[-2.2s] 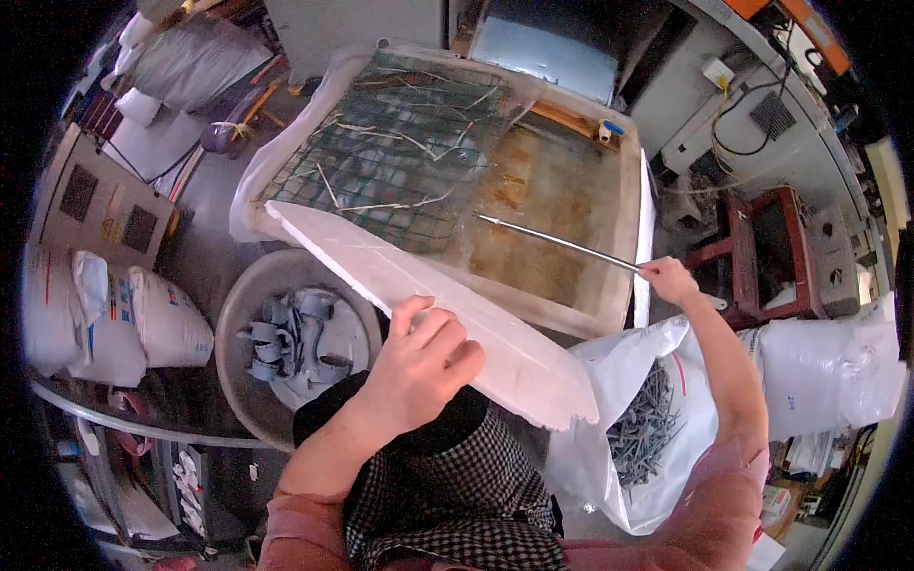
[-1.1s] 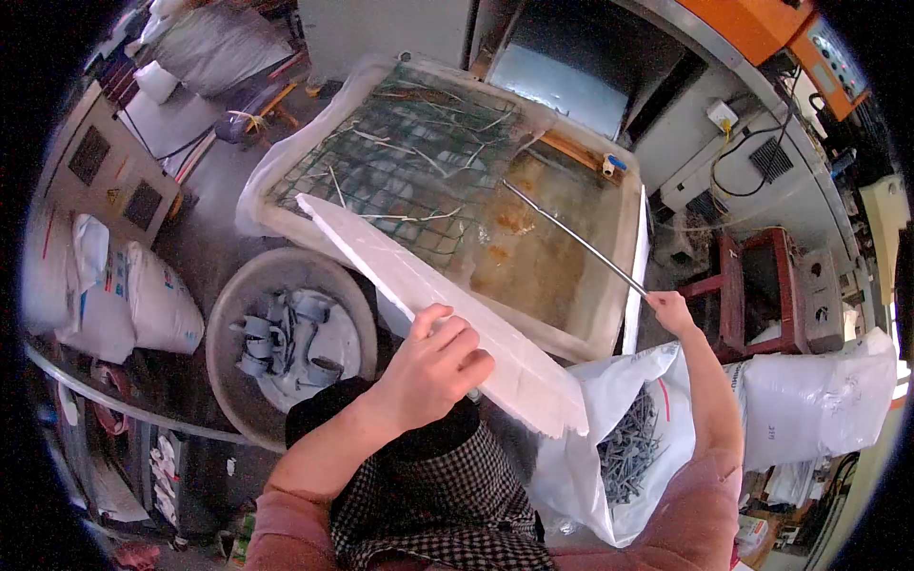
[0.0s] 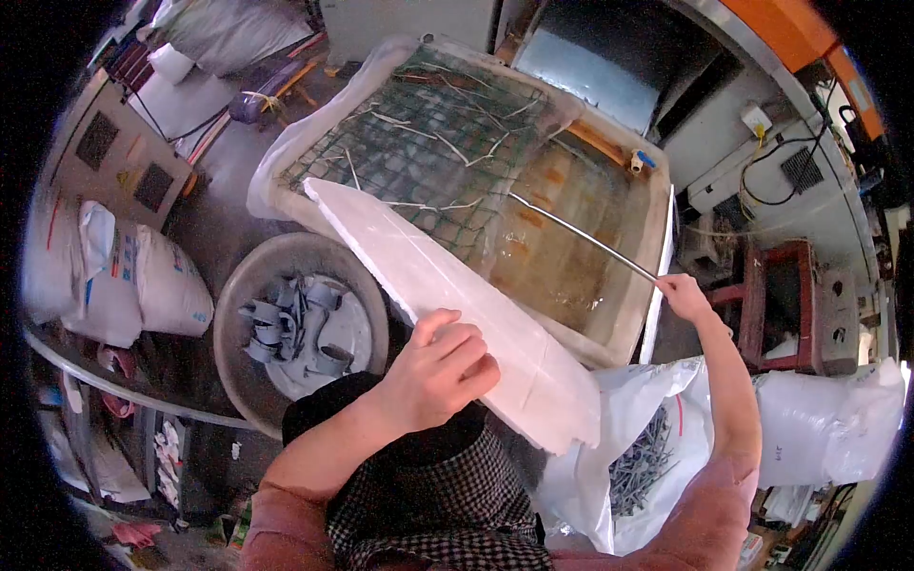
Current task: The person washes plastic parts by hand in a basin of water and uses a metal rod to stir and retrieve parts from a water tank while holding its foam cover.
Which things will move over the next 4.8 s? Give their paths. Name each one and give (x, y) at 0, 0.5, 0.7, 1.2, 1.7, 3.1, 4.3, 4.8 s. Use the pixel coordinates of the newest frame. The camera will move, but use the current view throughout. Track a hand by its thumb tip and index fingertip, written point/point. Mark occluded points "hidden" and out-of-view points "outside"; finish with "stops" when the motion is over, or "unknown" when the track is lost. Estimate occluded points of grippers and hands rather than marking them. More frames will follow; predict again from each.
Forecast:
white foam board: (464, 314) (464, 312) (461, 314) (458, 314) (462, 315) (496, 272) (488, 254) (488, 254)
long metal rod: (597, 244) (573, 235) (607, 254) (593, 272) (563, 262) hidden hidden hidden
gray plastic handled part: hidden hidden hidden hidden hidden hidden (259, 333) (244, 350)
gray plastic handled part: hidden hidden hidden hidden hidden hidden (349, 313) (291, 335)
left hand: (478, 379)/(484, 370) (478, 373)/(484, 358) (470, 372)/(473, 365) (460, 368)/(461, 355) (467, 368)/(475, 355) (261, 412)/(252, 391) (274, 350)/(278, 354) (245, 345)/(264, 341)
right hand: (659, 284)/(660, 283) (614, 265)/(615, 265) (676, 290)/(676, 288) (663, 308)/(662, 306) (603, 282)/(602, 279) (413, 272)/(376, 235) (331, 306)/(335, 304) (283, 330)/(277, 325)

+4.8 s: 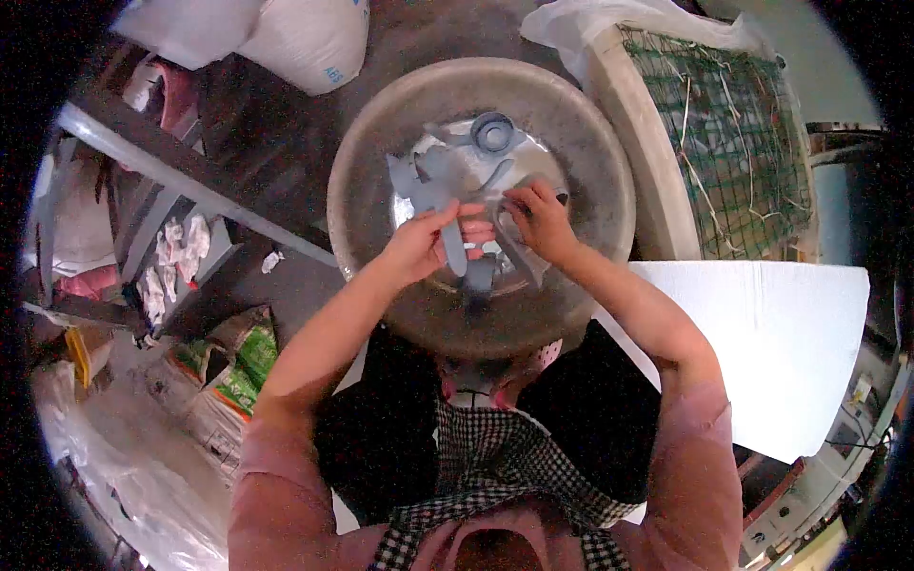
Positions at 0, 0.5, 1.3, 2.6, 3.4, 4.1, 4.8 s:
gray plastic handled part: (437, 200) (415, 231) (388, 241) (382, 253) (322, 230) (194, 485) (227, 451)
gray plastic handled part: (520, 228) (491, 181) (432, 198) (424, 258) (381, 223) (380, 439) (307, 424)
pair of gray plastic handled parts: hidden hidden hidden (442, 175) (463, 176) (499, 304) (451, 275)
left hand: (453, 200)/(481, 210) (457, 306)/(466, 272) (416, 256)/(424, 237) (416, 301)/(420, 305) (387, 272)/(404, 266) (326, 516)/(346, 501) (262, 464)/(305, 433)
right hand: (511, 210)/(509, 199) (505, 178)/(507, 165) (456, 208)/(448, 194) (494, 224)/(494, 210) (488, 206)/(496, 211) (420, 477)/(398, 435) (449, 476)/(412, 385)

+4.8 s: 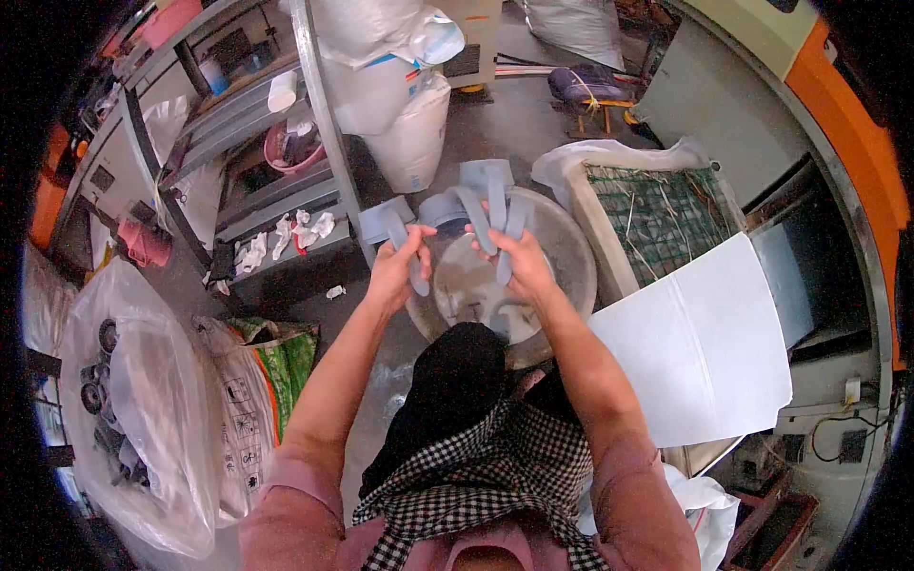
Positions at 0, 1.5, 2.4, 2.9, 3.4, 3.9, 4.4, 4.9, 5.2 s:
gray plastic handled part: (391, 230) (383, 187) (286, 272) (187, 360) (183, 378) (236, 380) (255, 367) (257, 395) (249, 413)
gray plastic handled part: (451, 210) (463, 180) (326, 232) (193, 310) (192, 331) (265, 333) (290, 321) (284, 349) (260, 373)
pair of gray plastic handled parts: (497, 197) (495, 226) (499, 238) (490, 239) (467, 235) (429, 213) (426, 208) (424, 195) (115, 288)
left hand: (417, 227)/(433, 235) (442, 219)/(444, 204) (324, 275)/(335, 246) (238, 389)/(206, 312) (234, 415)/(195, 333) (277, 405)/(256, 342) (295, 392)/(275, 331) (291, 385)/(286, 363) (277, 408)/(271, 384)
right hand: (493, 229)/(485, 210) (472, 241)/(456, 223) (482, 240)/(485, 220) (491, 234)/(491, 222) (474, 230)/(467, 222) (406, 252)/(407, 251) (418, 241)/(408, 228) (399, 240)/(407, 235) (81, 362)/(86, 335)

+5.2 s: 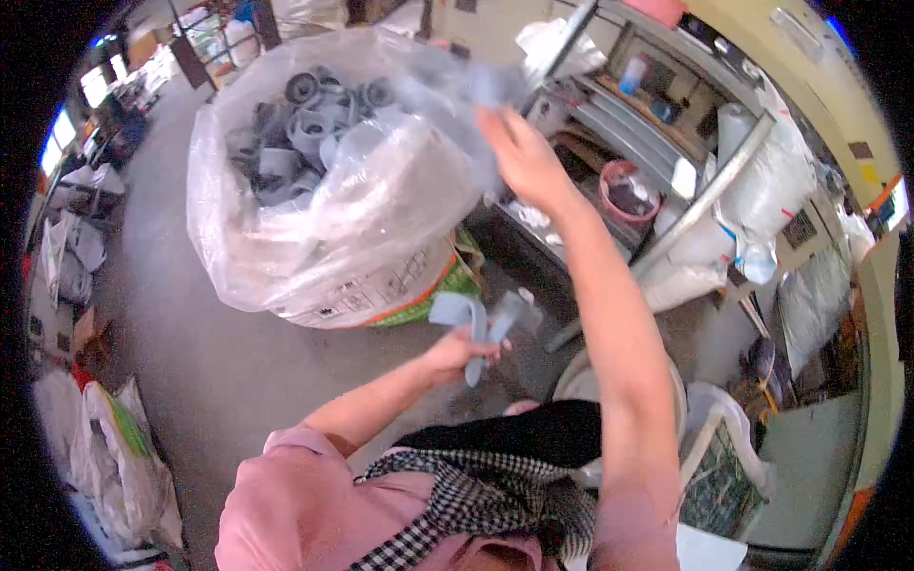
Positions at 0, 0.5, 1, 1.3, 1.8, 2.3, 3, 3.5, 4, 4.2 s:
gray plastic handled part: (460, 317) (420, 308) (374, 320) (370, 333) (368, 337) (366, 342) (393, 332) (384, 299) (341, 398) (269, 428)
gray plastic handled part: (511, 314) (473, 304) (436, 322) (434, 331) (443, 333) (432, 338) (450, 309) (441, 266) (381, 409) (286, 434)
pair of gray plastic handled parts: (464, 93) (355, 132) stops
left hand: (496, 348)/(501, 326) (447, 347)/(470, 312) (379, 343)/(438, 319) (366, 340)/(438, 329) unknown
right hand: (480, 117)/(485, 106) (485, 322)/(489, 279) (452, 331)/(446, 287) (459, 337)/(448, 286) (460, 339)/(450, 287) (458, 342)/(446, 296) (472, 313)/(472, 265) (453, 319)/(450, 309) (469, 355)/(471, 348) (474, 352)/(473, 343)

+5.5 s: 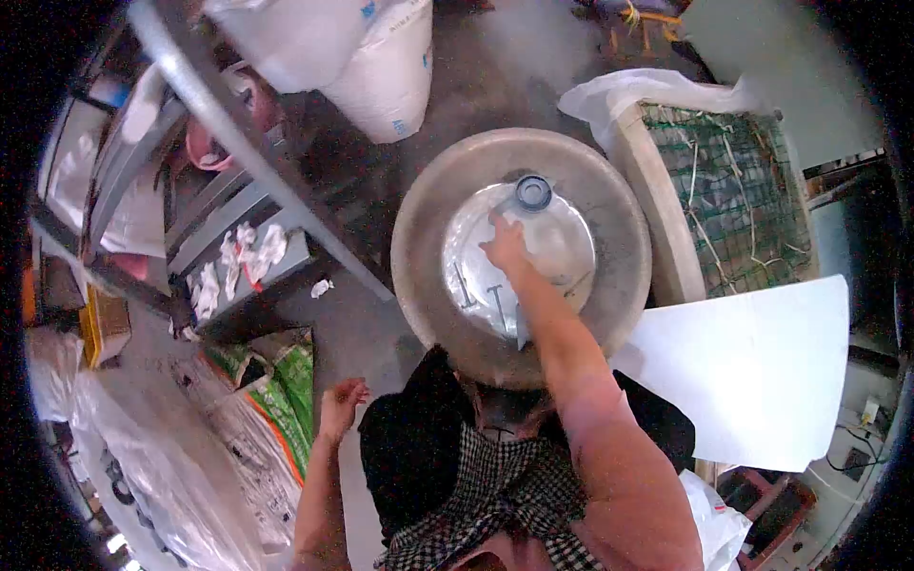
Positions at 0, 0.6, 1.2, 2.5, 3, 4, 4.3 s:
gray plastic handled part: (530, 194) (451, 169) (278, 424) (131, 534) hidden hidden hidden
gray plastic handled part: (523, 323) (523, 323) (523, 323) (523, 323) (531, 316) (549, 296) (570, 334)
crumpled white tissue: (207, 290) (207, 290) (207, 290) (207, 290) (207, 290) (209, 280) (189, 277)
left hand: (360, 384)/(364, 382) (427, 249)/(440, 240) (248, 490)/(313, 496) (115, 528)/(114, 526) (271, 410)/(263, 397) (217, 284)/(212, 288) (191, 289)/(192, 286)
right hand: (482, 245)/(494, 209) (497, 227)/(493, 200) (405, 482)/(400, 438) (506, 290)/(514, 269) (516, 323)/(536, 304) (588, 298)/(571, 258) (616, 330)/(597, 274)

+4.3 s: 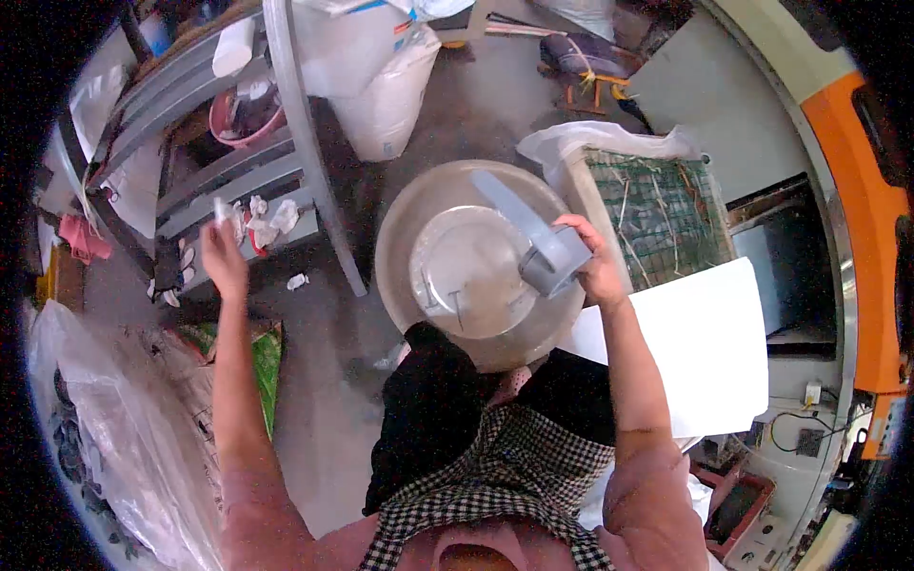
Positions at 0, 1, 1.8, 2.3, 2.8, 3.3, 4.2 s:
gray plastic handled part: (546, 250) (578, 284) (548, 258) (533, 268) (536, 266) (555, 301) (597, 390)
crumpled white tissue: (223, 213) (576, 225) (633, 309) (328, 205) (195, 227) (194, 264) (194, 264)
left hand: (225, 222)/(223, 221) (511, 240)/(534, 204) (551, 317)/(588, 281) (316, 206)/(321, 206) (221, 217)/(203, 214) (475, 340)/(467, 330) (594, 442)/(600, 415)
right hand: (570, 267)/(556, 229) (583, 285)/(585, 240) (572, 283)/(567, 232) (558, 288)/(535, 236) (563, 285)/(533, 233) (551, 272)/(536, 234) (559, 323)/(539, 302)

